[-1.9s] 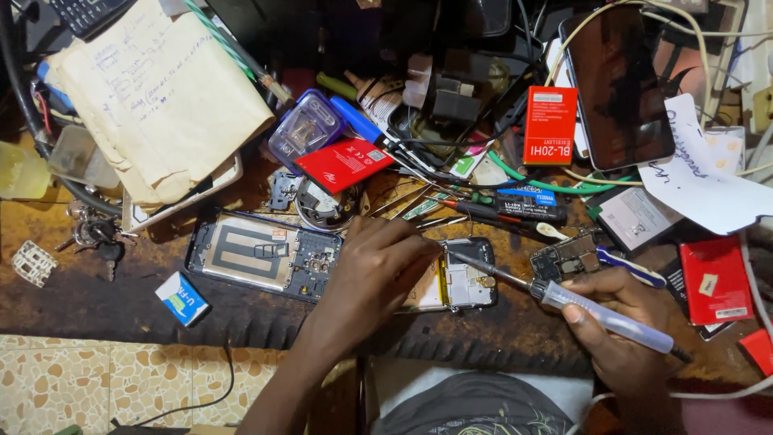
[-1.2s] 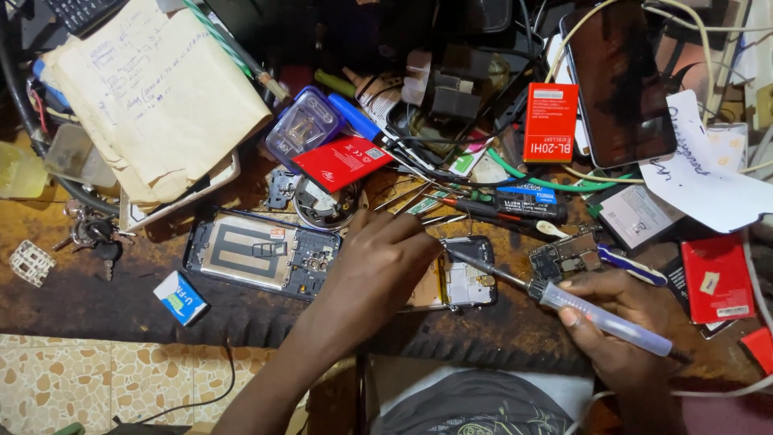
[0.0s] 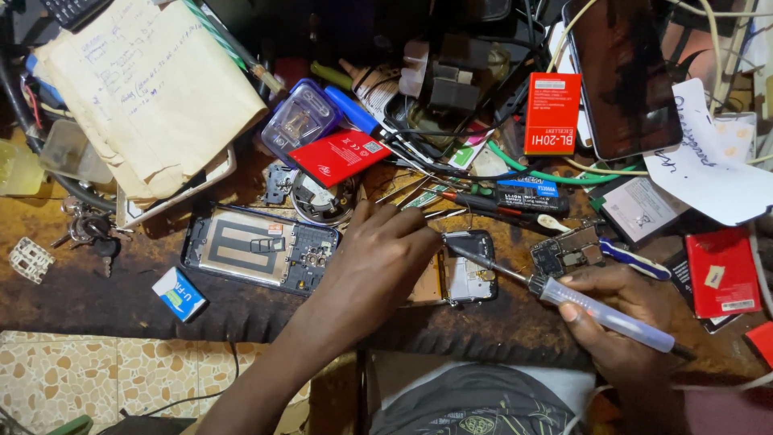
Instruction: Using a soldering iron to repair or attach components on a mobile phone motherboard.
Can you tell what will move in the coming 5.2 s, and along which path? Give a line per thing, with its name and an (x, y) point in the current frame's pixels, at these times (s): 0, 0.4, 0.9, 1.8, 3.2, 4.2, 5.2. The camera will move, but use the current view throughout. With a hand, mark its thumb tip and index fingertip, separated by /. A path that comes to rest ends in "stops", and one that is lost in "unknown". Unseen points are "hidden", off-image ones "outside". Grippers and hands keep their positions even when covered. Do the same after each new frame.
left hand: (428, 252)/(428, 253) (428, 250)/(425, 254) (421, 255)/(428, 253) (412, 253)/(427, 252) (425, 253)/(415, 248) (394, 261)/(426, 248) (421, 251)/(431, 244)
right hand: (566, 303)/(570, 285) (570, 304)/(573, 286) (566, 305)/(570, 287) (569, 305)/(575, 287) (578, 306)/(580, 289) (584, 308)/(584, 288) (609, 321)/(593, 286)

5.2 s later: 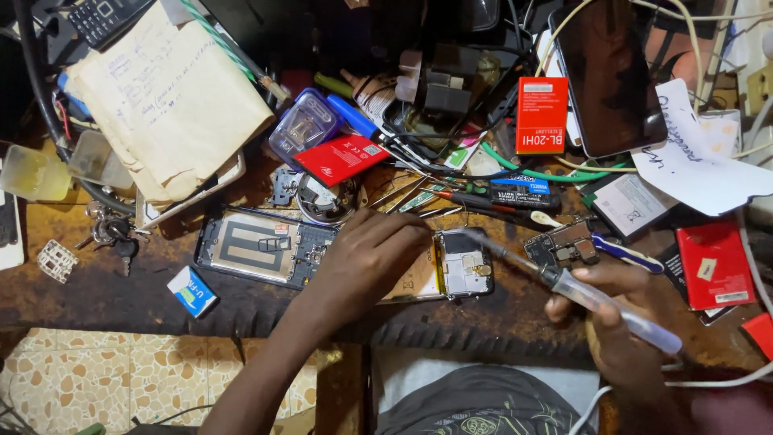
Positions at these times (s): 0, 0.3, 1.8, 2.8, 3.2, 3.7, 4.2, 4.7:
soldering iron with translucent lilac handle: (572, 289) (561, 293) stops
left hand: (418, 245)/(428, 238) (407, 245)/(425, 240) (398, 258)/(427, 243) (398, 266)/(431, 243) stops
right hand: (599, 308)/(585, 277) (556, 308)/(562, 275) (559, 300)/(560, 278) stops

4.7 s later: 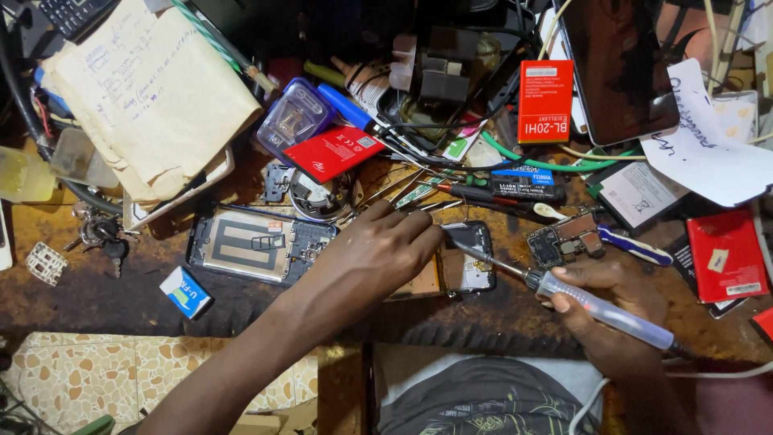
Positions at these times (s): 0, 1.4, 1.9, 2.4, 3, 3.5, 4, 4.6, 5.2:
soldering iron with translucent lilac handle: (562, 290) (568, 290) (572, 289) (574, 287) (560, 287) (562, 289) (560, 289) (560, 290) (541, 248)
left hand: (400, 261)/(433, 240) (399, 250)/(423, 249) (391, 250)/(427, 231) (392, 266)/(391, 246) (404, 242)/(418, 232) (402, 239)/(424, 230) (405, 239)/(424, 227) (401, 238)/(423, 226) (420, 235)/(431, 229)
right hand: (557, 295)/(562, 274) (571, 296)/(573, 273) (574, 297)/(578, 274) (580, 293)/(582, 268) (568, 292)/(567, 272) (563, 293)/(564, 275) (557, 294)/(561, 274) (557, 294)/(561, 274) (536, 302)/(533, 288)

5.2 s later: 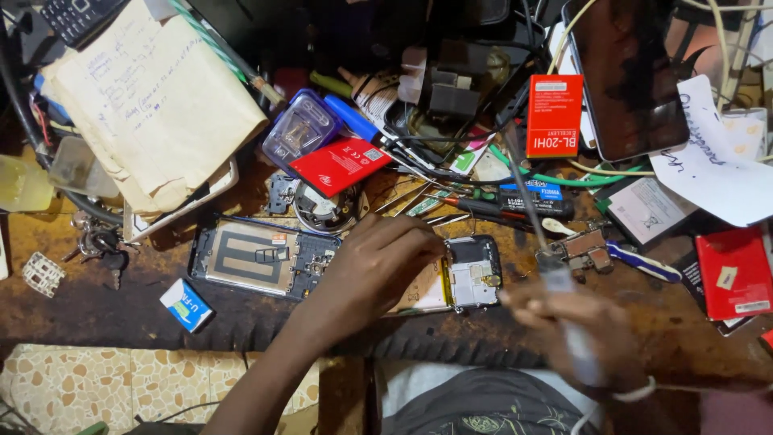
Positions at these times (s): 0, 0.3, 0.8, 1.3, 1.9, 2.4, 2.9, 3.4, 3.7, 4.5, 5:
soldering iron with translucent lilac handle: (552, 268) (494, 241) (478, 234) (478, 230) (486, 228) (504, 234) (618, 322) (571, 326) (585, 311) (493, 228) (476, 231)
left hand: (430, 254)/(441, 248) (429, 254)/(436, 251) (431, 264)/(436, 264) (427, 265)/(434, 264) (429, 266)/(432, 264) (430, 264)/(432, 263) (412, 277)/(434, 255) (424, 281)/(442, 258) (405, 272)/(442, 264) (430, 266)/(441, 258) (432, 270)/(441, 266)
right hand: (547, 323)/(544, 309) (466, 287)/(480, 276) (462, 266)/(457, 265) (464, 271)/(463, 270) (464, 272)/(462, 260) (480, 278)/(480, 266) (634, 318)/(589, 335) (572, 356)/(592, 318) (589, 351)/(582, 316) (455, 265)/(463, 257) (454, 267)/(449, 261)

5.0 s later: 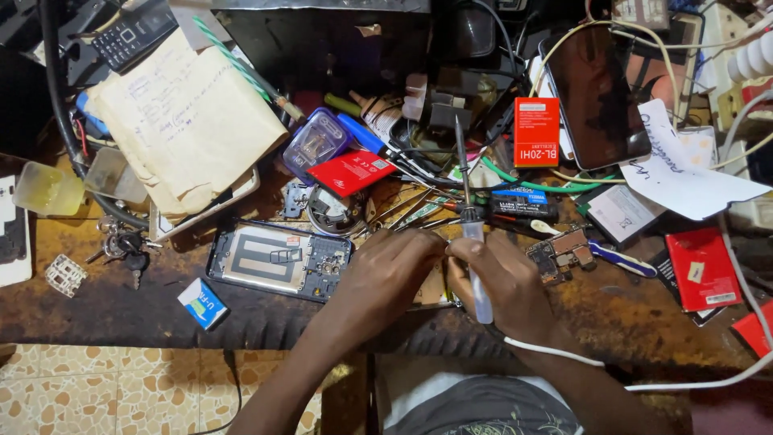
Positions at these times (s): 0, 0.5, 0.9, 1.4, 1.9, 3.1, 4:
soldering iron with translucent lilac handle: (472, 225) (513, 241) (485, 227) (482, 230) (543, 268) (482, 226) (596, 311)
left hand: (435, 259)/(443, 254) (432, 261)/(441, 255) (432, 266)/(440, 254) (428, 269)/(444, 257) (418, 285)/(441, 257) (431, 274)/(443, 255) (407, 279)/(439, 258)
right hand: (454, 259)/(449, 251) (478, 284)/(489, 268) (457, 263)/(460, 257) (456, 266)/(459, 258) (529, 304)/(543, 274) (453, 262)/(459, 261) (611, 305)/(557, 332)

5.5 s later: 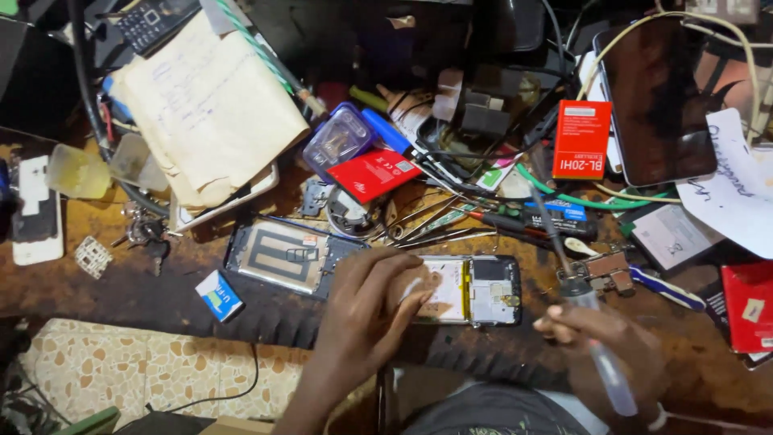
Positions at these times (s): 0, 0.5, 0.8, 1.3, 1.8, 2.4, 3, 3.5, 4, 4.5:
soldering iron with translucent lilac handle: (580, 294) (597, 315) (593, 316) (593, 317) (603, 336) (547, 270) (515, 250) (518, 247) (631, 317) (605, 351)
left hand: (426, 296)/(421, 262) (453, 285)/(440, 277) (456, 279)/(442, 274) (465, 276)/(455, 275) (471, 272)/(460, 267) (475, 275)/(465, 271) (476, 281)/(463, 273) (481, 280)/(470, 273) (484, 276)/(473, 268) (498, 273)/(482, 267)
right hand: (558, 339)/(559, 314) (575, 343)/(576, 327) (575, 347)/(573, 330) (575, 350)/(570, 330) (603, 369)/(621, 320) (514, 315)/(524, 292) (484, 282)/(494, 274) (487, 283)/(501, 271) (600, 360)/(614, 323) (606, 375)/(633, 338)

